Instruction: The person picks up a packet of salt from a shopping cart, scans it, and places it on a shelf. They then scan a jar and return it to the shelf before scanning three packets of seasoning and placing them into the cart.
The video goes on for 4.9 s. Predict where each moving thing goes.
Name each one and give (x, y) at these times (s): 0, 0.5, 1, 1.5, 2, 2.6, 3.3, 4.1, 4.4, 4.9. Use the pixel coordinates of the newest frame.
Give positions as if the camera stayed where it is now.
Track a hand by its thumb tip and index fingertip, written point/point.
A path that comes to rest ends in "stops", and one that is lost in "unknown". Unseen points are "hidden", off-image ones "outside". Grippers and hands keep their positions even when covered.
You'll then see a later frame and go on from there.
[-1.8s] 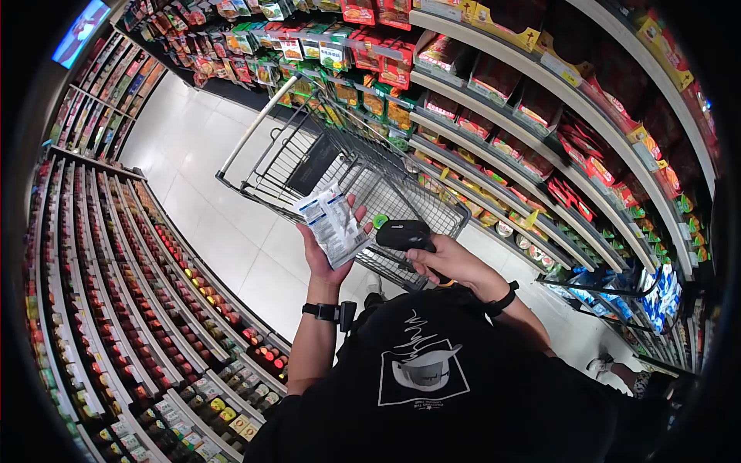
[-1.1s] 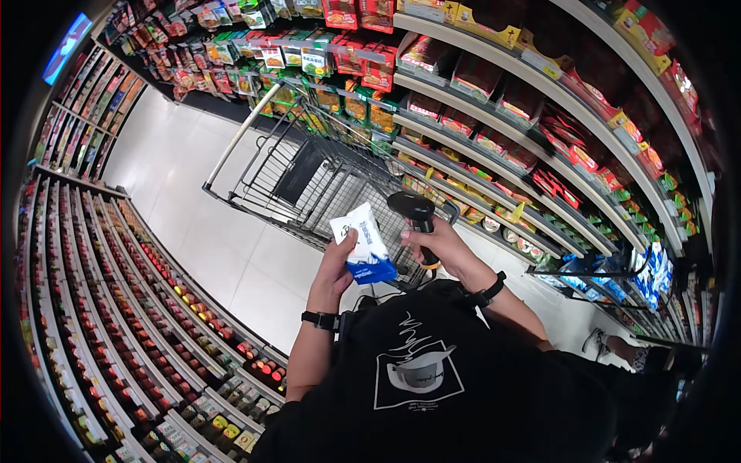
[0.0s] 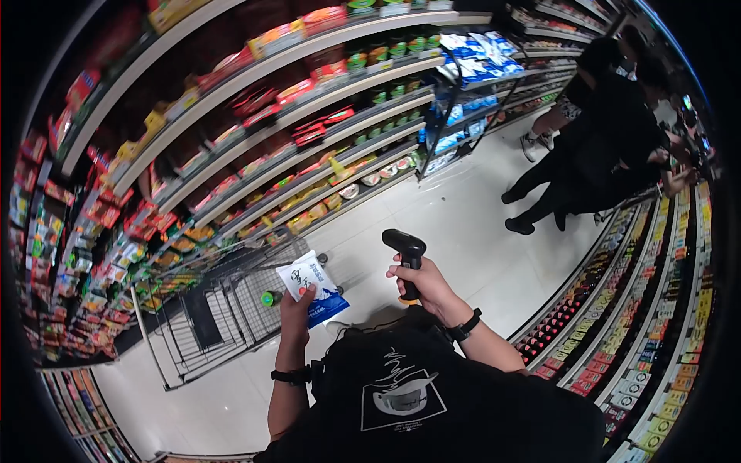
white and blue salt packet: (313, 288) (460, 196) (485, 108) (483, 51) (477, 49) (477, 50) (480, 52) hidden hidden hidden
black handheld barcode scanner: (408, 252) (519, 213) (533, 159) (524, 97) (520, 74) (507, 65) (472, 74) (364, 255) (302, 301) (252, 301)
left hand: (315, 287)/(312, 280) (450, 218)/(443, 204) (476, 138)/(473, 126) (490, 78)/(486, 73) (477, 71)/(466, 66) (478, 72)/(461, 67) (473, 130)/(457, 114) (411, 319)/(401, 324) (447, 357)/(447, 358) (321, 377)/(309, 383)
right hand: (392, 269)/(396, 261) (511, 222)/(508, 218) (525, 163)/(524, 162) (517, 100)/(517, 101) (517, 79)/(515, 79) (509, 70)/(504, 71) (483, 84)/(476, 83) (386, 262)/(377, 263) (321, 306)/(317, 305) (265, 308)/(266, 308)

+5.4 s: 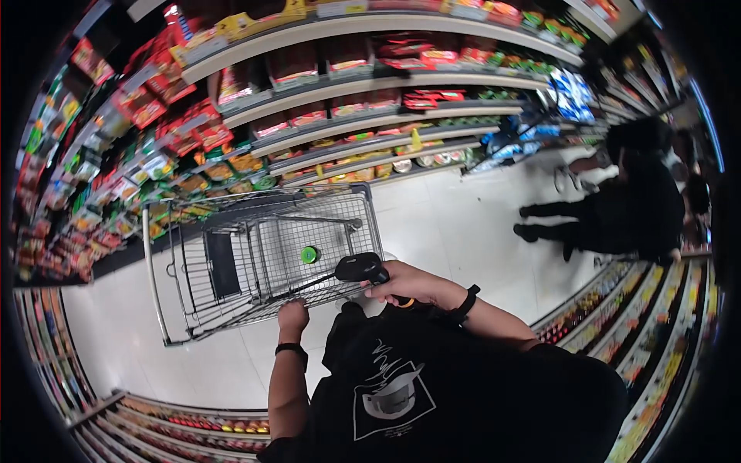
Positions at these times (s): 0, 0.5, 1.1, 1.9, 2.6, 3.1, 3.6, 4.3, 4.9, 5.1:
black handheld barcode scanner: (362, 270) (420, 287) (493, 276) (525, 281) (512, 257) (493, 235) (510, 212) (518, 207) (510, 210) (507, 211)
metal wire shopping cart: (269, 259) (267, 258) (280, 257) (310, 266) (324, 265) (321, 260) (318, 260) stops
left hand: (303, 311)/(304, 306) (313, 305)/(312, 300) (326, 303)/(326, 299) (367, 304)/(368, 298) (353, 317)/(353, 310) (346, 312)/(347, 304) (342, 308)/(337, 304) stops
right hand: (367, 295)/(362, 289) (411, 309)/(409, 301) (486, 295)/(481, 287) (519, 296)/(515, 290) (505, 275)/(502, 269) (488, 253)/(485, 248) (509, 228)/(502, 224) (516, 221)/(511, 218) unknown

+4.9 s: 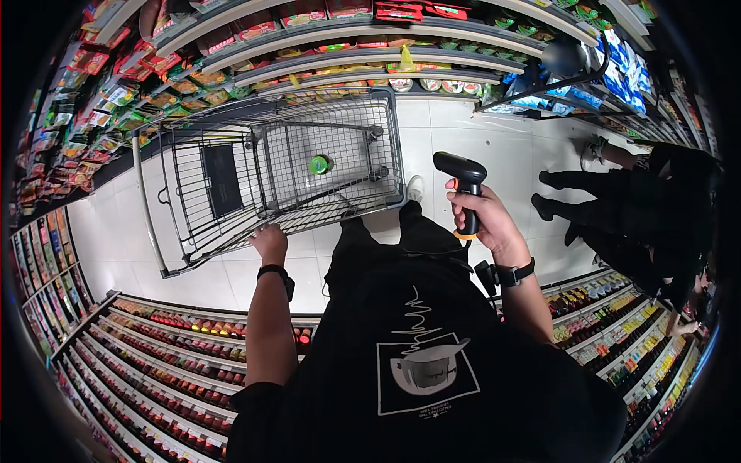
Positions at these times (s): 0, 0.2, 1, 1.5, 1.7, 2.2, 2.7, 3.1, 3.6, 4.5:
black handheld barcode scanner: (468, 181) (463, 181) (457, 174) (478, 195) (475, 198) (475, 205) (434, 175) (347, 151) (344, 155) (322, 155)
small jar with green lid: (320, 164) (320, 164) (320, 164) (321, 162) (320, 162) (321, 162) (309, 163) (307, 167) (314, 174) (287, 171)
left hand: (276, 233)/(275, 229) (275, 232)/(274, 229) (309, 190)/(290, 172) (328, 177)/(305, 158) (329, 174)/(310, 154) (330, 168)/(312, 156) (317, 171)/(294, 162) (318, 173)/(297, 165) (321, 179)/(311, 162) (282, 163)/(292, 157)

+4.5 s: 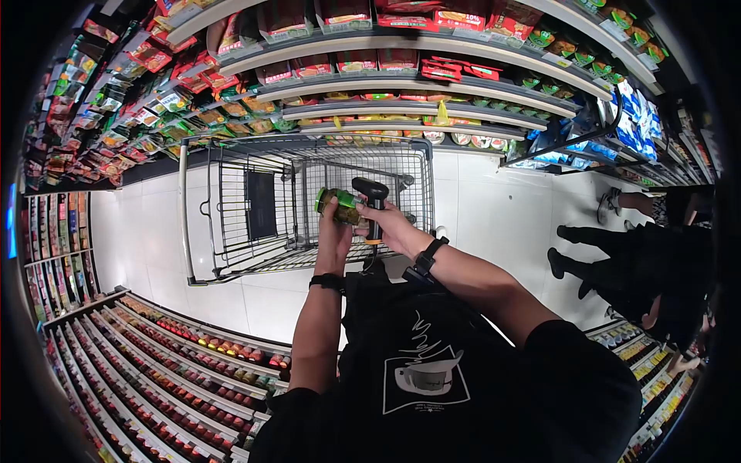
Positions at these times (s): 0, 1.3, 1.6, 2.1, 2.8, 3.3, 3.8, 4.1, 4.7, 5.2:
black handheld barcode scanner: (372, 196) (382, 227) (387, 229) (390, 222) (438, 224) (476, 235) (535, 211) (555, 221) (556, 218) (560, 216)
small jar with green lid: (338, 206) (331, 211) (334, 213) (332, 211) (339, 195) (440, 155) (508, 133) (526, 100) (528, 88) (511, 73)
left hand: (335, 198)/(342, 193) (332, 200)/(327, 189) (337, 202)/(335, 193) (351, 204)/(331, 191) (338, 178)/(336, 174) (448, 144)/(441, 137) (513, 123)/(501, 123) (533, 90)/(523, 89) (534, 76)/(522, 77) (507, 53)/(503, 44)
right hand: (360, 206)/(361, 199) (374, 249)/(385, 249) (378, 247)/(392, 254) (379, 241)/(390, 242) (432, 229)/(429, 239) (470, 243)/(463, 247) (533, 222)/(526, 227) (553, 228)/(549, 234) (553, 224)/(550, 231) (558, 220)/(558, 236)

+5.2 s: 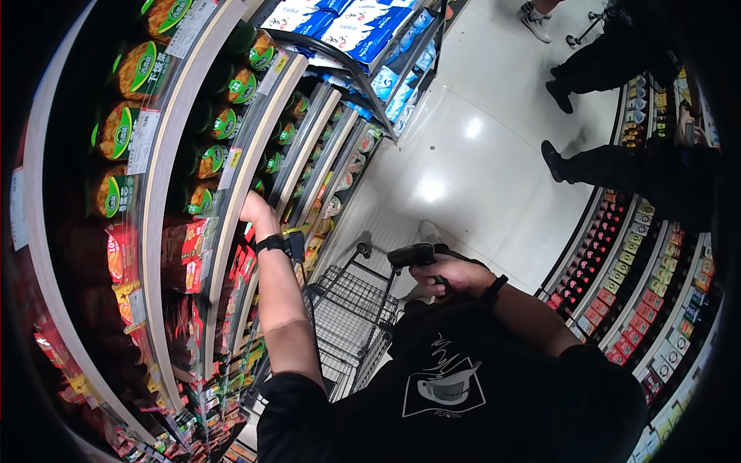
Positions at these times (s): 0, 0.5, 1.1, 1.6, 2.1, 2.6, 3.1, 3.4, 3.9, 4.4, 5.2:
left hand: (235, 184)/(226, 183) (250, 172)/(235, 177) (254, 173)/(251, 186) (259, 174)/(265, 192) (257, 176)/(260, 191) (255, 177)/(258, 190) (259, 176)/(261, 192) (261, 175)/(262, 192) (261, 175)/(261, 192) (263, 181)/(256, 201) (263, 196)/(253, 200)
right hand: (413, 269)/(431, 278) (421, 266)/(422, 271) (419, 261)/(431, 268) (417, 264)/(426, 270) (415, 265)/(423, 271) (418, 268)/(419, 272) (419, 264)/(418, 269) (417, 262)/(422, 269) (412, 264)/(421, 272) (414, 269)/(428, 275) (418, 269)/(419, 276)

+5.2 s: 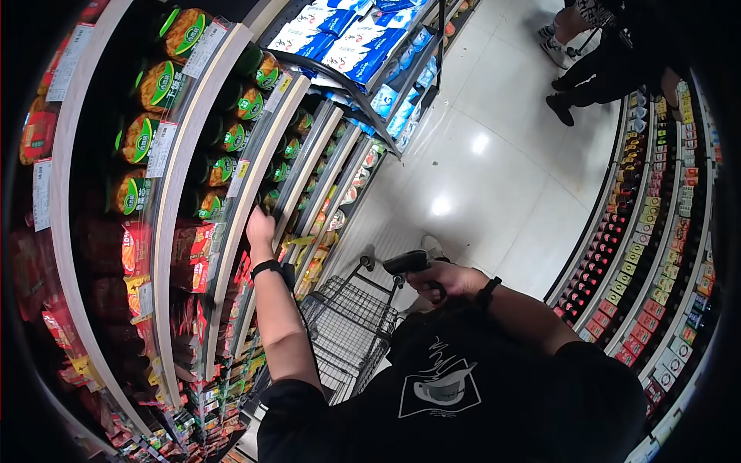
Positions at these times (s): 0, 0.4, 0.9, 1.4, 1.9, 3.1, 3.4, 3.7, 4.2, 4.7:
black handheld barcode scanner: (409, 264) (405, 264) (403, 263) (411, 261) (410, 264) (438, 253) (432, 251) (429, 252) (413, 264) (362, 347)
left hand: (269, 206)/(259, 209) (266, 199)/(252, 207) (261, 196)/(248, 198) (273, 177)/(267, 177) (268, 182)/(263, 179) (298, 126)/(292, 128) (290, 131)/(285, 123) (297, 131)/(288, 125) (333, 292)/(329, 279) (365, 396)/(354, 392)
right hand: (410, 275)/(412, 282) (406, 276)/(408, 282) (404, 276)/(406, 281) (411, 276)/(413, 280) (410, 277)/(411, 280) (436, 264)/(443, 272) (431, 262)/(437, 268) (430, 265)/(431, 269) (413, 274)/(416, 279) (363, 355)/(370, 354)

